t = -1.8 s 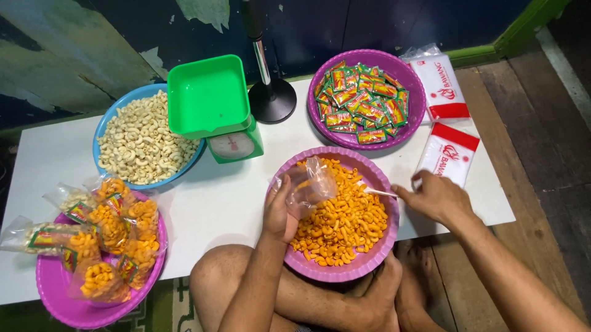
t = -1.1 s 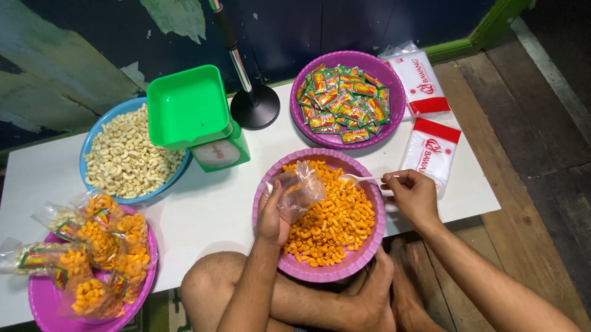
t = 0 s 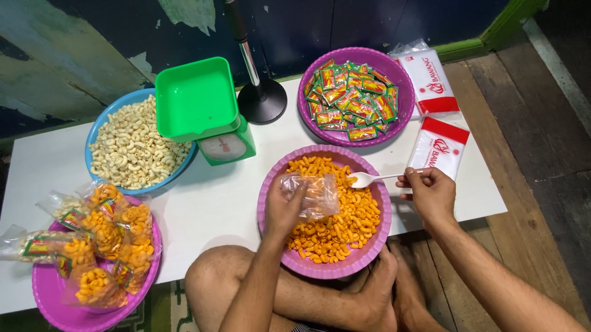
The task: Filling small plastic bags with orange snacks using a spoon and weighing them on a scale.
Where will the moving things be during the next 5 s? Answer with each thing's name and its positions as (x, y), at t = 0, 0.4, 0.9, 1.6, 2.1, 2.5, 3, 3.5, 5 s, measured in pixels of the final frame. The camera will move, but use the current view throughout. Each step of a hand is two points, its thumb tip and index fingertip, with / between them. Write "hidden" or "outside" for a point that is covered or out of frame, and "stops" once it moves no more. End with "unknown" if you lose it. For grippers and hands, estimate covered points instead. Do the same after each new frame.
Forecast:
white plastic spoon: (380, 177) (376, 175) (346, 177) (375, 170) (374, 173) (377, 164) (349, 174) (348, 169) (370, 175)
small clear plastic bag: (311, 196) (310, 191) (309, 192) (299, 180) (301, 180) (301, 180) (311, 186) (296, 182) (306, 178)
left hand: (303, 184)/(298, 173) (297, 181)/(295, 174) (284, 179)/(295, 177) (268, 181)/(284, 170) (274, 178)/(285, 170) (270, 179)/(281, 170) (289, 179)/(296, 172) (268, 178)/(286, 171) (282, 180)/(291, 175)
right hand: (410, 170)/(412, 174) (410, 167)/(411, 172) (374, 171)/(376, 176) (385, 168)/(387, 166) (401, 167)/(398, 169) (414, 157)/(412, 161) (371, 168)/(372, 171) (377, 168)/(381, 175) (396, 171)/(393, 172)

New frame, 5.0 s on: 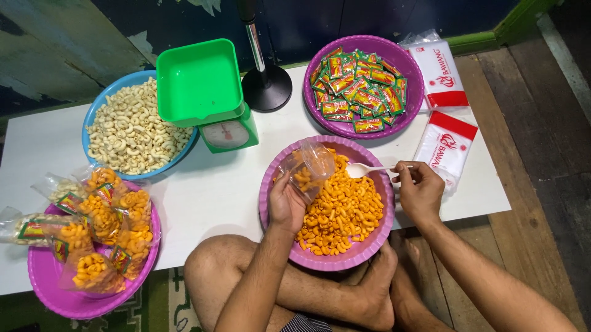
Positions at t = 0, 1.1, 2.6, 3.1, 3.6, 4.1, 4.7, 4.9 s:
white plastic spoon: (375, 169) (354, 163) (377, 163) (378, 171) (377, 171) (376, 149) (370, 166) (372, 167)
right hand: (402, 165)/(399, 166) (382, 163)/(381, 164) (406, 159)/(404, 160) (409, 165)/(407, 165) (408, 167)/(406, 167) (419, 147)/(416, 148) (385, 170)/(383, 167) (397, 169)/(394, 164)

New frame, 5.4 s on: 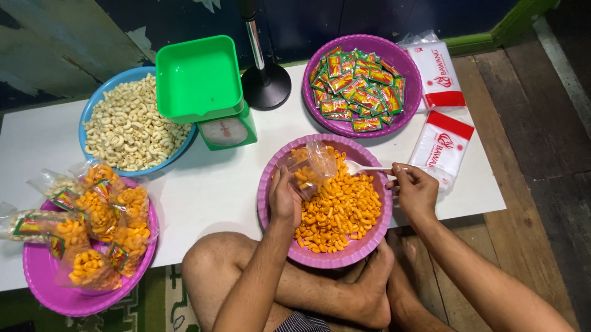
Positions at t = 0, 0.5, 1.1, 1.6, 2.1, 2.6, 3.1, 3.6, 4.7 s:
white plastic spoon: (371, 169) (377, 150) (363, 151) (321, 170) (311, 167) (330, 170) (302, 153) (303, 156) (295, 207)
small clear plastic bag: (311, 169) (309, 167) (327, 187) (340, 195) (335, 192) (335, 220) (346, 183) (352, 170) (362, 183)
left hand: (279, 166)/(292, 158) (276, 166)/(287, 158) (296, 168)/(312, 162) (311, 178)/(329, 163) (305, 174)/(320, 161) (318, 186)/(334, 182) (345, 217)/(311, 151) (356, 197)/(311, 152) (293, 211)/(291, 208)
right hand: (398, 168)/(395, 166) (416, 151)/(412, 149) (384, 150)/(383, 151) (352, 176)/(346, 166) (381, 168)/(363, 157) (346, 201)/(333, 203) (352, 175)/(354, 174) (369, 153)/(345, 157) (382, 161)/(369, 165)

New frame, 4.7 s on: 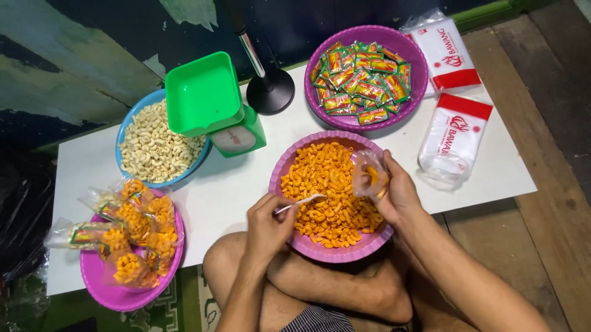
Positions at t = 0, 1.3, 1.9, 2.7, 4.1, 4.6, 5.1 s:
white plastic spoon: (299, 203) (299, 192) (324, 194) (313, 198) (305, 190) (304, 188) (299, 184)
small clear plastic bag: (368, 175) (372, 183) (358, 193) (377, 180) (371, 181) (372, 183) (361, 189)
left hand: (298, 207)/(295, 204) (291, 191)/(287, 187) (329, 193)/(327, 192) (313, 197)/(313, 195) (305, 189)/(307, 189) (299, 188)/(297, 184) (294, 182)/(290, 178)
right hand: (387, 152)/(374, 156) (393, 158)/(379, 167) (380, 164)/(363, 171) (399, 160)/(383, 161) (396, 161)/(379, 164) (396, 162)/(381, 164) (386, 166)/(370, 173)

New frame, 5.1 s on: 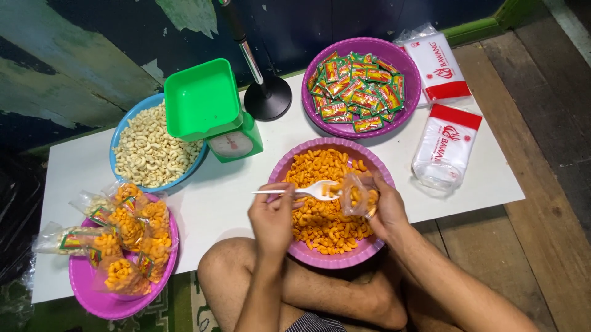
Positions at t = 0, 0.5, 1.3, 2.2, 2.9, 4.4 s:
white plastic spoon: (297, 191) (327, 207) (298, 199) (301, 189) (333, 207) (297, 200)
small clear plastic bag: (357, 196) (355, 198) (365, 198) (371, 194) (360, 198) (360, 195)
left hand: (292, 189)/(288, 184) (328, 207)/(328, 202) (298, 197)/(298, 197) (292, 188)/(290, 184) (327, 207)/(334, 202) (288, 202)/(285, 193)
right hand: (381, 174)/(365, 180) (374, 176)/(358, 177) (370, 178)/(364, 183) (388, 172)/(370, 177) (380, 179)/(361, 175) (381, 176)/(366, 177)

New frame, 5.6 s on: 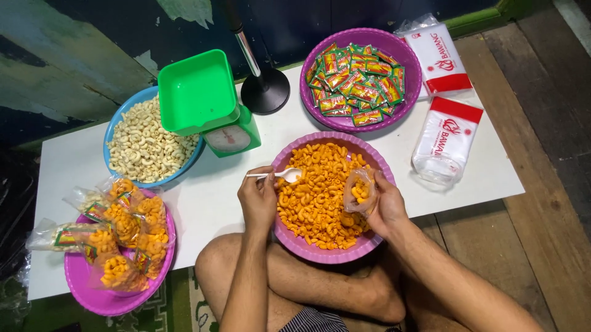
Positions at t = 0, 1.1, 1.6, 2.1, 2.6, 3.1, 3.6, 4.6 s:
white plastic spoon: (274, 174) (308, 192) (305, 194) (277, 192) (286, 190) (311, 196) (278, 194) (286, 199)
small clear plastic bag: (359, 191) (353, 193) (363, 191) (359, 193) (358, 194) (356, 196) (362, 189) (338, 195)
left hand: (269, 177)/(272, 170) (307, 191)/(307, 181) (304, 198)/(305, 191) (276, 192)/(278, 184) (280, 192)/(279, 183) (308, 197)/(309, 187) (275, 196)/(274, 184) (319, 190)/(320, 173)
right hand: (381, 172)/(365, 172) (374, 172)/(356, 174) (367, 173)/(360, 167) (375, 173)/(358, 178) (377, 175)/(357, 181) (374, 173)/(355, 178) (384, 168)/(365, 171) (349, 187)/(353, 180)

